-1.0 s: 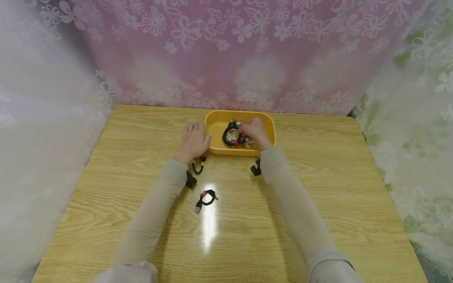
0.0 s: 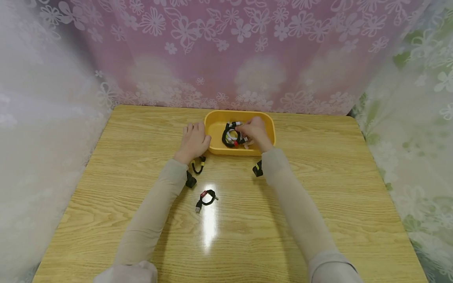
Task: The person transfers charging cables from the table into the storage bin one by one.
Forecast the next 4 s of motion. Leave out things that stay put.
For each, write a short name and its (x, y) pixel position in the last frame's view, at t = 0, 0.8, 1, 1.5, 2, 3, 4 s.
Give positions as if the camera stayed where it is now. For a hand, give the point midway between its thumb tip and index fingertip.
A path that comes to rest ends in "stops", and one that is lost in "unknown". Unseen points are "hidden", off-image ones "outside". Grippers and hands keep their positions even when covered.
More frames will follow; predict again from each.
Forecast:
right hand: (243, 131) (246, 126) (247, 129) (240, 152) (227, 174) (218, 193) (220, 190)

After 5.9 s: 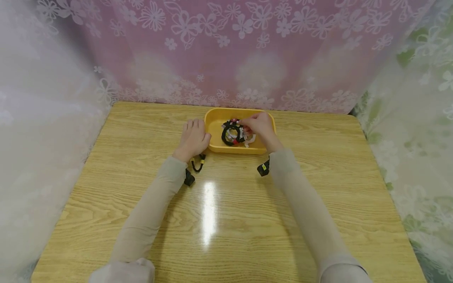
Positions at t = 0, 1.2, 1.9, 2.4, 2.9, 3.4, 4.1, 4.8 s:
right hand: (246, 125) (248, 124) (253, 121) (246, 127) (234, 144) (219, 161) (211, 165) (211, 164)

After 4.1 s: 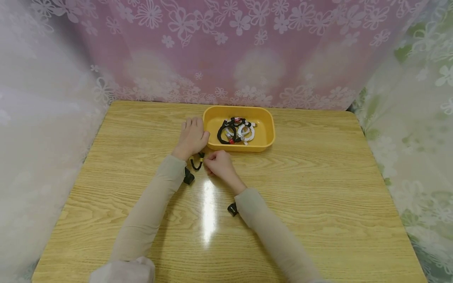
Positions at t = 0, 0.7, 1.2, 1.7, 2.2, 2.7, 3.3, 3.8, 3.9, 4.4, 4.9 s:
black coiled cable with yellow tie: (197, 161) (199, 162) (199, 165) (200, 166) (206, 169) (215, 171) (223, 165) (230, 152) (232, 149) (236, 130) (235, 126)
right hand: (210, 163) (210, 162) (208, 164) (210, 165) (215, 167) (224, 169) (233, 164) (240, 151) (242, 147) (245, 129) (244, 126)

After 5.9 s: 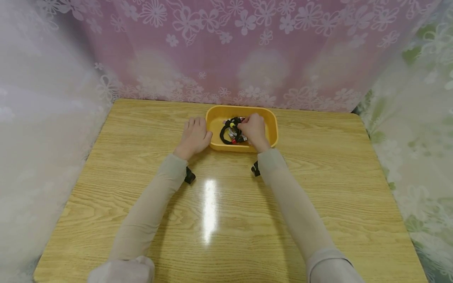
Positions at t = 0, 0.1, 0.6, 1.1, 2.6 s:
right hand: (244, 127) (244, 127) (245, 125) (247, 124) (274, 124)

